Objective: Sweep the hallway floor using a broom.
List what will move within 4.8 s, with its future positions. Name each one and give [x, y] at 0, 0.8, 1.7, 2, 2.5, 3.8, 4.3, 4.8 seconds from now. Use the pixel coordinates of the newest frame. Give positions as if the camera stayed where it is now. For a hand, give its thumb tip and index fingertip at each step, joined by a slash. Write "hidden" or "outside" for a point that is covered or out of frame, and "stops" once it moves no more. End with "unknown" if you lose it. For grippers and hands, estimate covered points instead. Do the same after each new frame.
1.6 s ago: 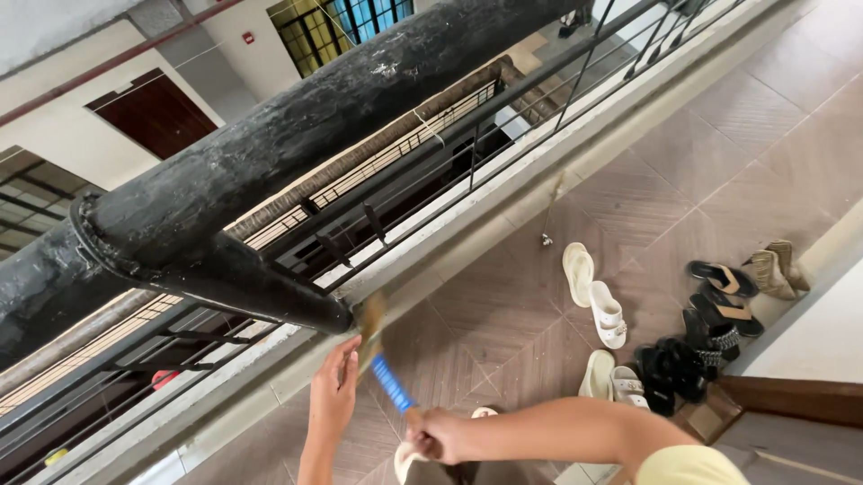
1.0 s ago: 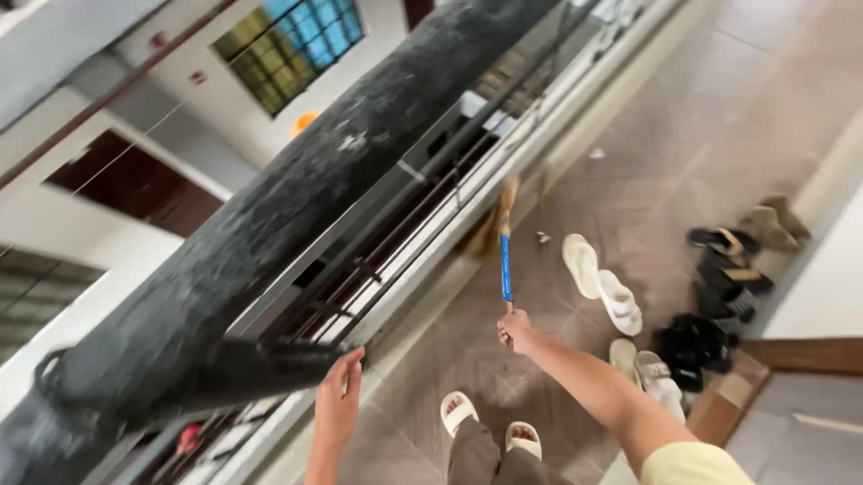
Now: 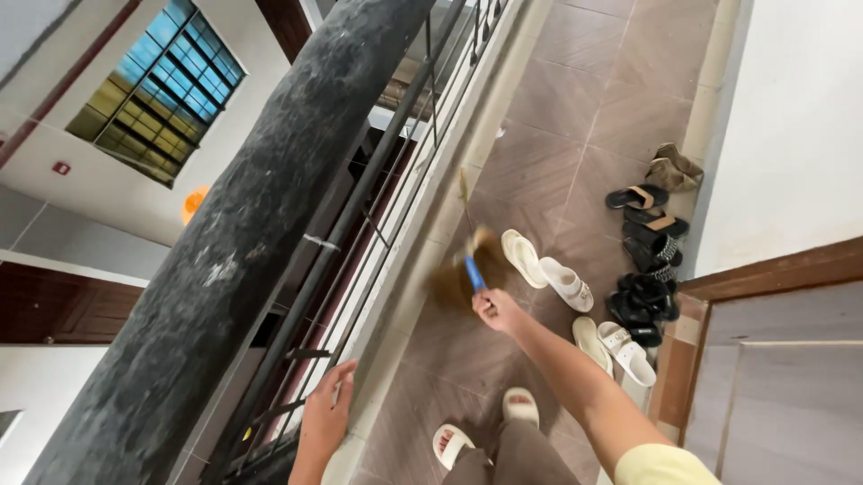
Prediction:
grass broom with blue handle: [471, 264] [435, 308] [498, 206] [522, 141] [537, 218] [640, 96] [591, 87] [519, 87]
white paper scrap: [500, 132] [500, 132] [500, 132] outside outside stops
left hand: [350, 372]/[353, 358] [384, 300]/[385, 288] [394, 258]/[397, 249] [382, 260]/[385, 253] [401, 232]/[405, 223] [450, 138]/[455, 133] [493, 92]/[493, 88] [516, 52]/[511, 49]
right hand: [477, 295]/[480, 293] [469, 307]/[470, 305] [517, 245]/[516, 248] [535, 257]/[535, 252] [557, 250]/[557, 254] [608, 207]/[611, 193] [595, 147]/[596, 148] [583, 173]/[578, 168]

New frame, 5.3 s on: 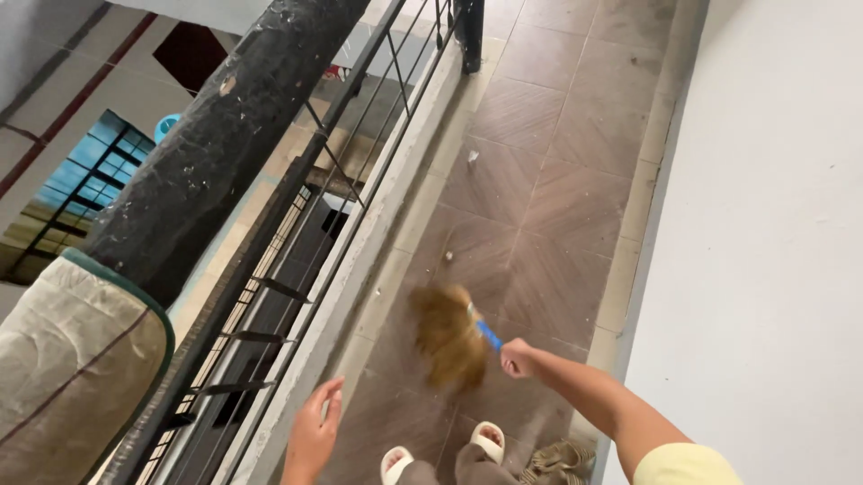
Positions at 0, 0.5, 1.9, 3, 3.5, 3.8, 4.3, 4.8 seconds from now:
grass broom with blue handle: [480, 326] [409, 320] [410, 289] [531, 158] [476, 105] [510, 41] [518, 95] outside
left hand: [340, 390]/[341, 376] [347, 334]/[350, 326] [323, 264]/[327, 257] [396, 37]/[401, 36] [398, 17]/[405, 19] [410, 7]/[415, 12] outside outside
right hand: [495, 359]/[501, 358] [458, 410]/[457, 408] [454, 299]/[456, 295] [526, 209]/[529, 207] [467, 145]/[469, 145] [510, 116]/[511, 115] [498, 116]/[500, 113] [547, 19]/[545, 20]

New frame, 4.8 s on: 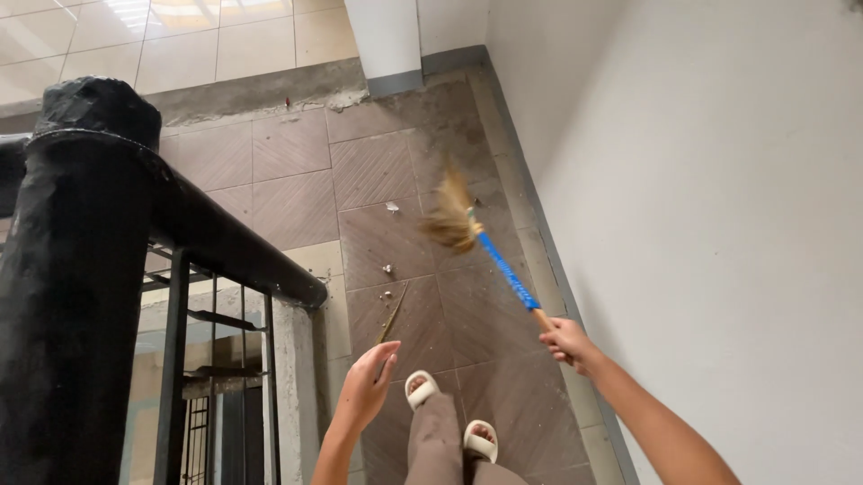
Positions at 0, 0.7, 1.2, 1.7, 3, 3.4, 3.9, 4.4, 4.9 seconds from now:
grass broom with blue handle: [481, 236] [473, 192] [553, 133] [451, 137] [408, 219] [439, 300] [391, 198] [435, 244] [400, 163]
white paper scrap: [391, 206] [434, 87] [342, 103] stops
long dry leaf: [394, 314] [394, 314] [394, 314] [394, 314] [394, 314] [394, 314] [361, 199] [328, 103] [328, 103]
left hand: [394, 354]/[395, 342] [381, 222]/[383, 217] [392, 181]/[392, 177] [407, 185]/[403, 182] [403, 254]/[396, 254] [386, 218]/[380, 219] [397, 236]/[391, 238] [380, 202]/[375, 202] [377, 180]/[374, 179]
right hand: [544, 337]/[539, 327] [513, 245]/[509, 242] [560, 185]/[560, 181] [492, 165]/[492, 163] [456, 236]/[459, 231] [488, 278]/[487, 274] [450, 205]/[451, 205] [488, 218]/[487, 217] [478, 181]/[473, 180]

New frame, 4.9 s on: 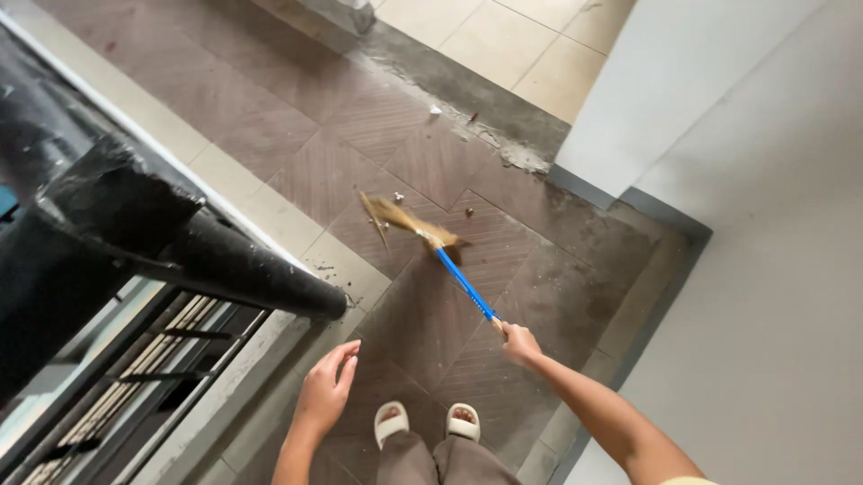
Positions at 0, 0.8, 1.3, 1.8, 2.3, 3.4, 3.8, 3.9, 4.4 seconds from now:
grass broom with blue handle: [440, 252] [554, 325] [471, 217] [597, 331] [430, 190] [467, 145] [574, 109] [589, 131] [459, 65]
white paper scrap: [434, 110] [434, 110] [434, 110] [434, 110] [434, 110] [434, 110] [434, 110] [434, 110] [564, 37]
left hand: [352, 357]/[354, 342] [401, 229]/[407, 219] [417, 198]/[424, 191] [411, 198]/[417, 191] [407, 176]/[411, 169] [399, 151]/[401, 148] [404, 135]/[403, 132] [410, 128]/[408, 124] [400, 157]/[395, 154]
right hand: [506, 344]/[503, 334] [514, 337]/[515, 335] [499, 310]/[497, 299] [549, 346]/[550, 345] [464, 272]/[456, 255] [523, 203]/[515, 196] [577, 166]/[578, 161] [572, 159]/[578, 157] [518, 92]/[513, 92]

